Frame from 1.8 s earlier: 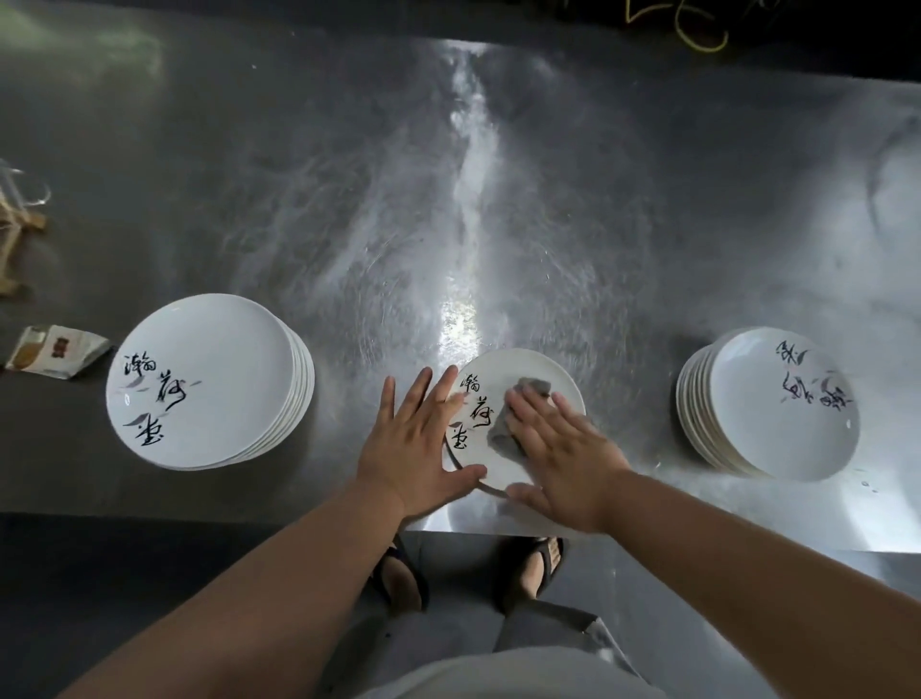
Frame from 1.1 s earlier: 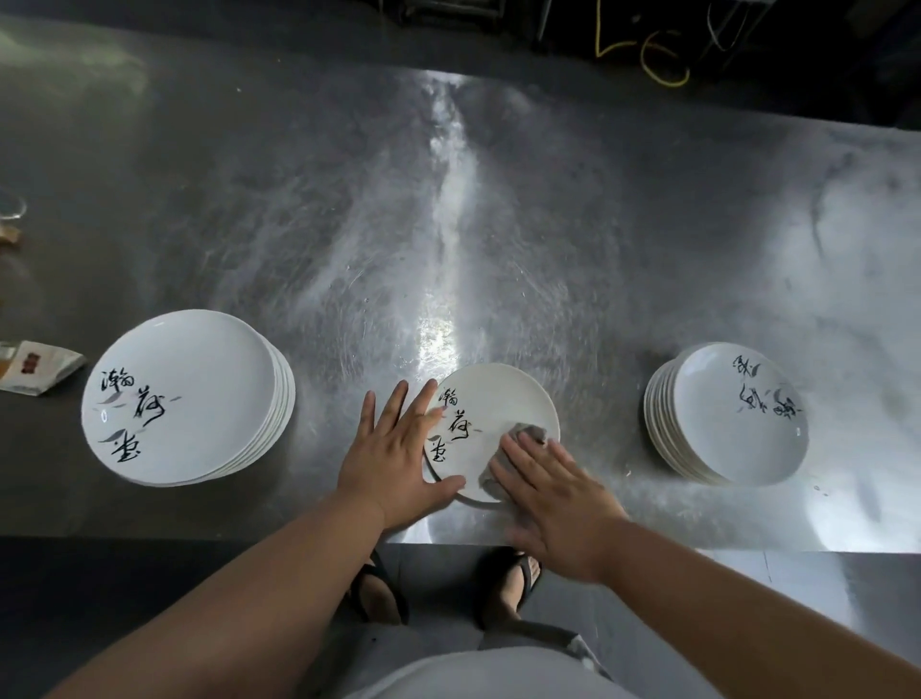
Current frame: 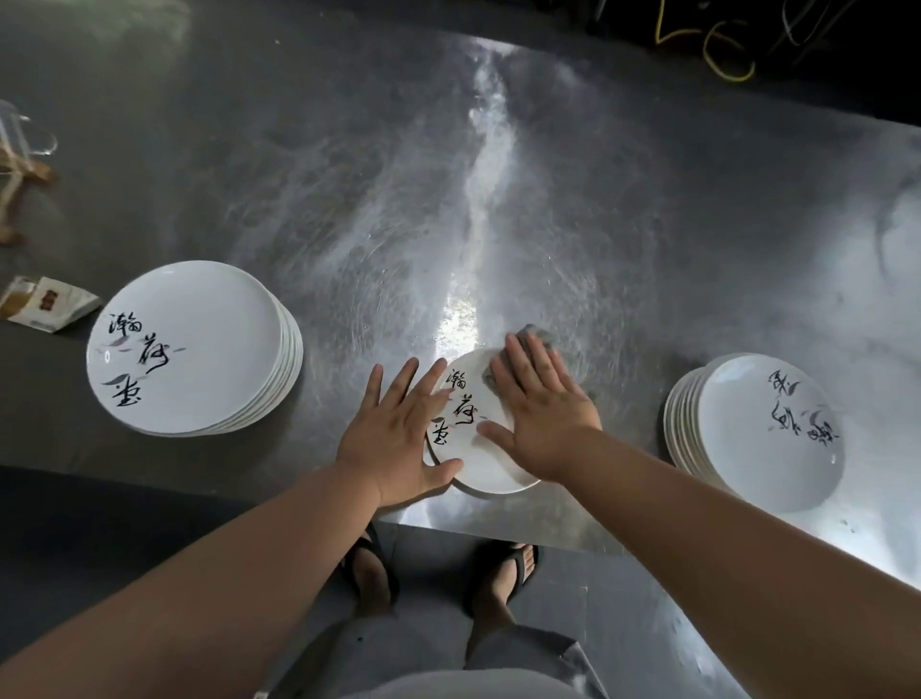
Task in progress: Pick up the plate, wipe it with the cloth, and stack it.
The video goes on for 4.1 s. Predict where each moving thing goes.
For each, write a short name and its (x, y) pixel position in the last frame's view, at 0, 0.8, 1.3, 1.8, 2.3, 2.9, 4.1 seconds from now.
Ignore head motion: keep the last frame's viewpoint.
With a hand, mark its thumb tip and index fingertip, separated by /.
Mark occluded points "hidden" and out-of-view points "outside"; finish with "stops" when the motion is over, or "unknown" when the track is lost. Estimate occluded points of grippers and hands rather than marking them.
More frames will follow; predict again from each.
white plate with black calligraphy: (495, 421) (499, 410) (495, 398) (497, 395) (495, 392) (480, 413) (491, 410)
gray cloth: hidden (559, 384) (570, 385) (566, 380) (570, 418) (557, 398) (569, 400)
left hand: (461, 459)/(449, 385) (471, 454)/(444, 388) (471, 465)/(450, 394) (464, 470)/(460, 399) (479, 499)/(469, 419) (476, 496)/(502, 445) (472, 470)/(493, 427)

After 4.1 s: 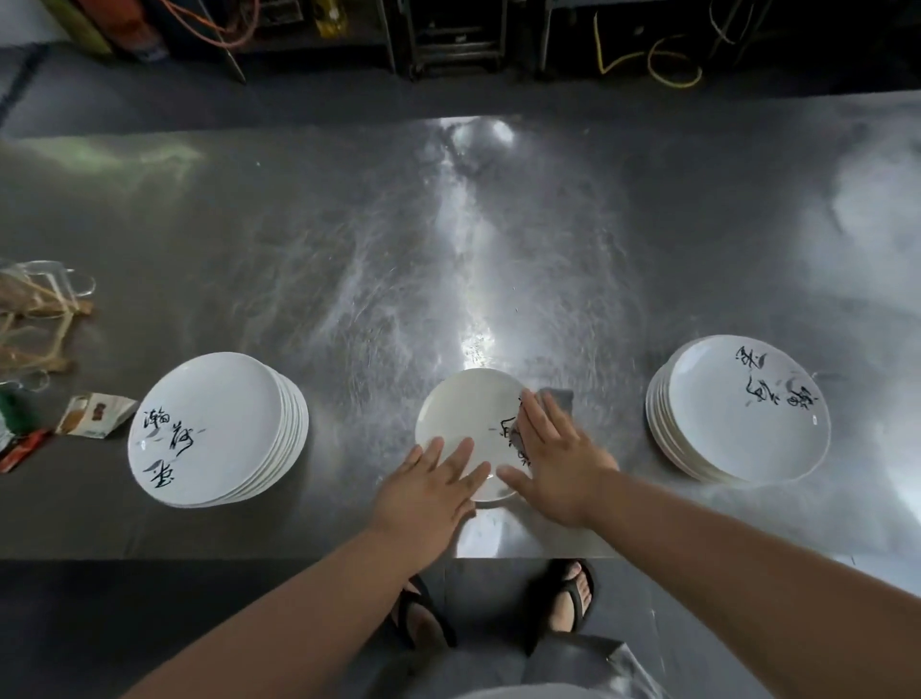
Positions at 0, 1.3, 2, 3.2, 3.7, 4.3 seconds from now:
white plate with black calligraphy: (481, 435) (477, 429) (467, 399) (439, 324) (427, 280) (496, 310)
gray cloth: (547, 412) (555, 457) (513, 372) (501, 261) (477, 292) (556, 178)
left hand: (472, 494)/(486, 451) (406, 393)/(423, 435) (423, 393)/(424, 368) (369, 319)/(393, 273) (347, 277)/(373, 236) (451, 289)/(474, 233)
right hand: (498, 463)/(520, 402) (535, 384)/(536, 430) (498, 392)/(506, 336) (425, 425)/(457, 282) (428, 478)/(436, 328) (526, 258)/(528, 151)

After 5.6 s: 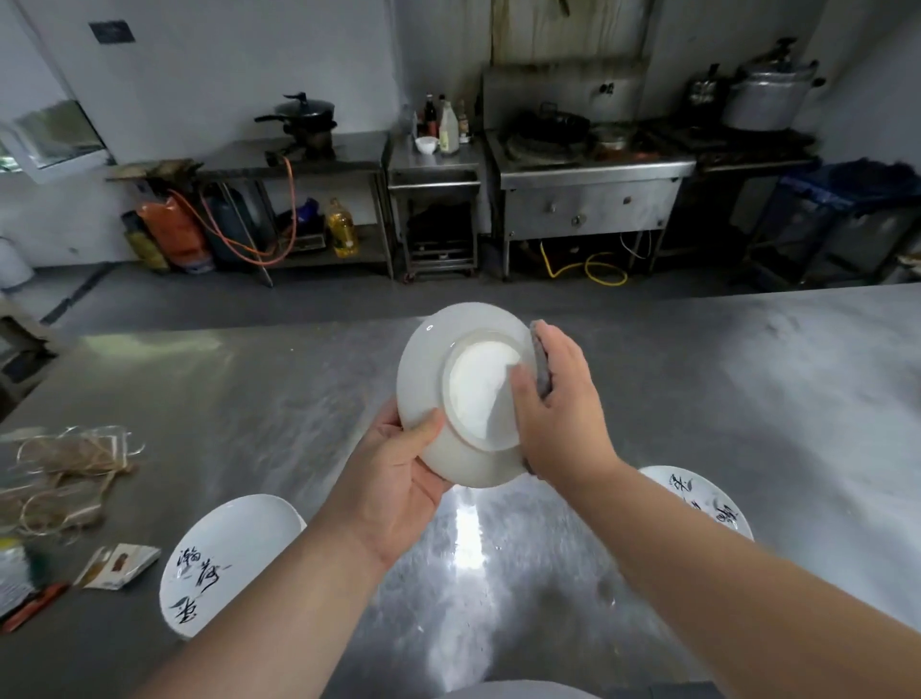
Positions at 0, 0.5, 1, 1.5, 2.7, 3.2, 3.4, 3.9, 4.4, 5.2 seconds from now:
white plate with black calligraphy: (473, 395) (451, 393) (471, 373) (465, 378) (495, 375) (614, 444) (669, 466) (697, 502) (690, 521) (683, 521)
gray cloth: (540, 363) (529, 391) (542, 354) (537, 382) (531, 395) (732, 540) (779, 558) (799, 577) (793, 604) (538, 574)
left hand: (450, 414)/(454, 378) (402, 387)/(427, 373) (441, 393)/(458, 364) (412, 382)/(438, 361) (461, 374)/(516, 389) (570, 427)/(590, 427) (623, 450)/(622, 450) (633, 477)/(652, 478) (640, 483)/(629, 476) (503, 454)/(493, 457)
right hand: (517, 366)/(537, 324) (475, 443)/(514, 364) (533, 365)/(544, 323) (500, 400)/(530, 341) (490, 469)/(498, 395) (684, 445)/(709, 487) (726, 471)/(761, 506) (759, 509)/(753, 498) (753, 534)/(761, 534) (629, 466)/(649, 461)

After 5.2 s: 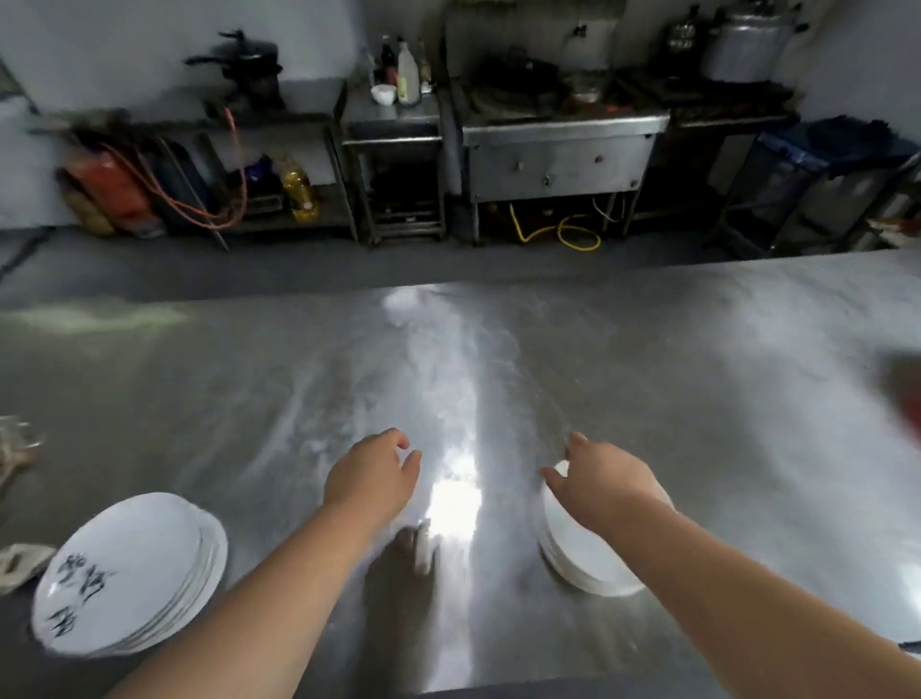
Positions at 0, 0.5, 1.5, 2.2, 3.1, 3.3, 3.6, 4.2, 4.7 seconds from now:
white plate with black calligraphy: (118, 572) (118, 572) (254, 526) (414, 564) stops
gray cloth: (443, 577) (279, 563) (313, 593) (499, 636) (417, 519) (406, 579) (407, 547) (426, 580) (437, 539)
left hand: (414, 449)/(406, 452) outside (158, 544)/(133, 571) (353, 565)/(338, 582) (373, 607)/(372, 548) (372, 610)/(373, 550) (372, 612)/(371, 548) (371, 605)/(369, 550) (365, 599)/(368, 551)
right hand: (545, 461)/(570, 454) (201, 518)/(229, 511) (291, 526)/(308, 535) (455, 570)/(471, 574) (391, 563)/(401, 516) (381, 647)/(382, 588) (376, 602)/(391, 538) (413, 635)/(414, 576) (409, 584)/(424, 524)

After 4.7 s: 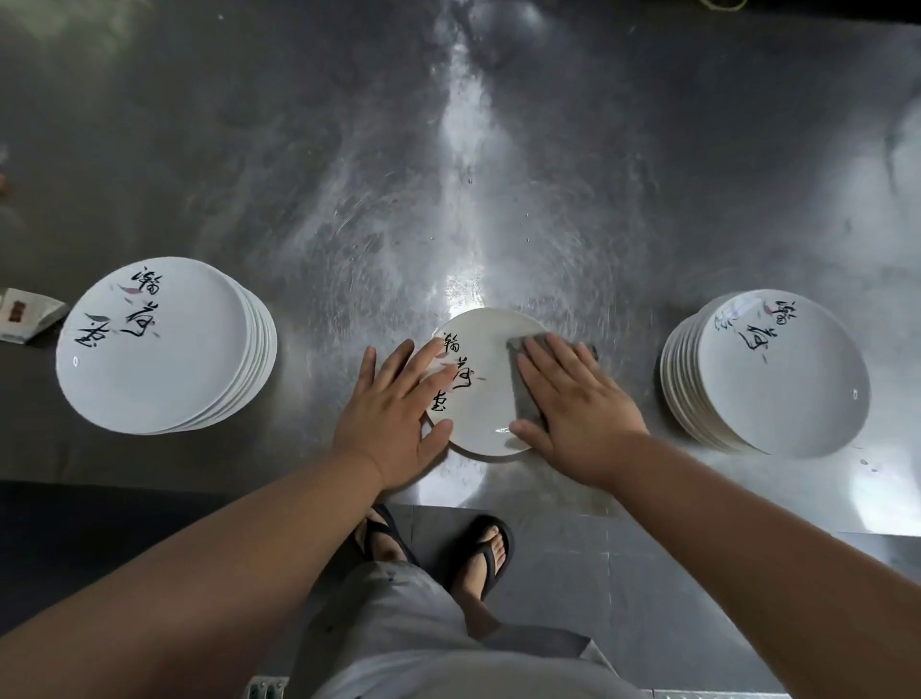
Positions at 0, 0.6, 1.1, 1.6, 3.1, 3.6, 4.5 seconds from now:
white plate with black calligraphy: (494, 382) (493, 380) (489, 380) (492, 383) (463, 362) (471, 363) (473, 356)
gray cloth: (544, 368) (481, 336) (524, 335) (553, 379) (525, 354) (529, 393) (546, 374)
left hand: (447, 416)/(447, 365) (447, 413)/(448, 364) (445, 416)/(446, 364) (447, 421)/(448, 367) (443, 421)/(438, 380) (452, 425)/(458, 380) (450, 420)/(452, 385)
right hand: (509, 413)/(524, 347) (449, 389)/(462, 317) (481, 379)/(520, 310) (496, 432)/(540, 365) (477, 410)/(506, 341) (471, 456)/(506, 383) (491, 427)/(524, 361)

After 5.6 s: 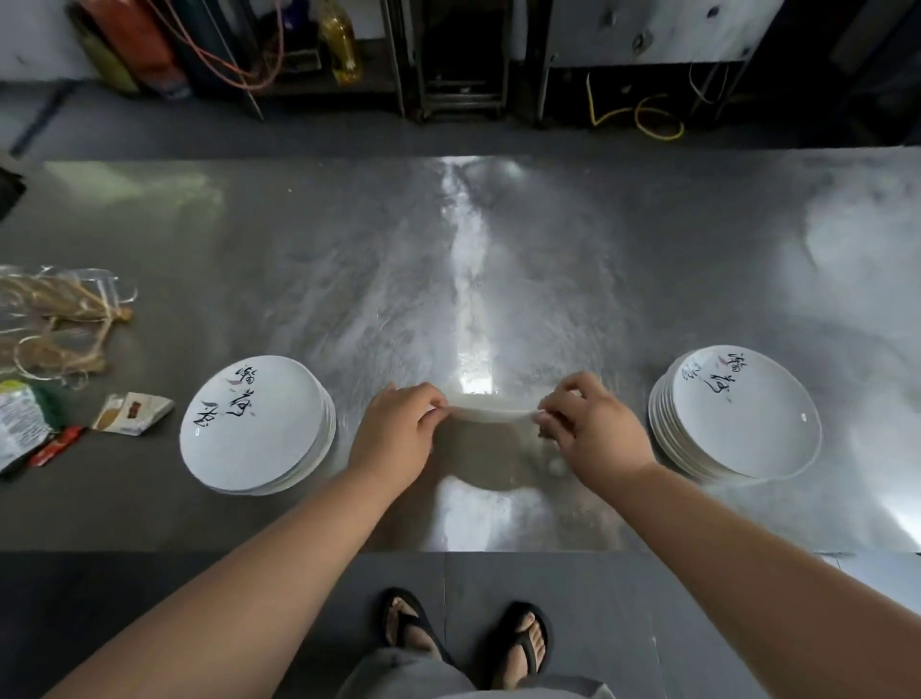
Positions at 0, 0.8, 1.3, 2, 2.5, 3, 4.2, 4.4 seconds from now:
white plate with black calligraphy: (489, 408) (511, 435) (522, 417) (492, 402) (452, 376) (445, 396) (444, 341) (448, 342)
gray cloth: (553, 431) (589, 383) (543, 380) (527, 384) (482, 391) (457, 366) (497, 354) (511, 332)
left hand: (435, 410)/(439, 411) (468, 415)/(471, 398) (470, 404)/(476, 387) (438, 389)/(443, 368) (393, 362)/(402, 343) (408, 364)/(417, 343) (391, 334)/(390, 317) (397, 339)/(399, 322)
right hand: (541, 416)/(542, 418) (581, 355)/(578, 350) (515, 449)/(503, 378) (489, 460)/(509, 362) (429, 478)/(456, 391) (436, 344)/(447, 289) (494, 361)/(511, 306) (515, 317)/(526, 265)

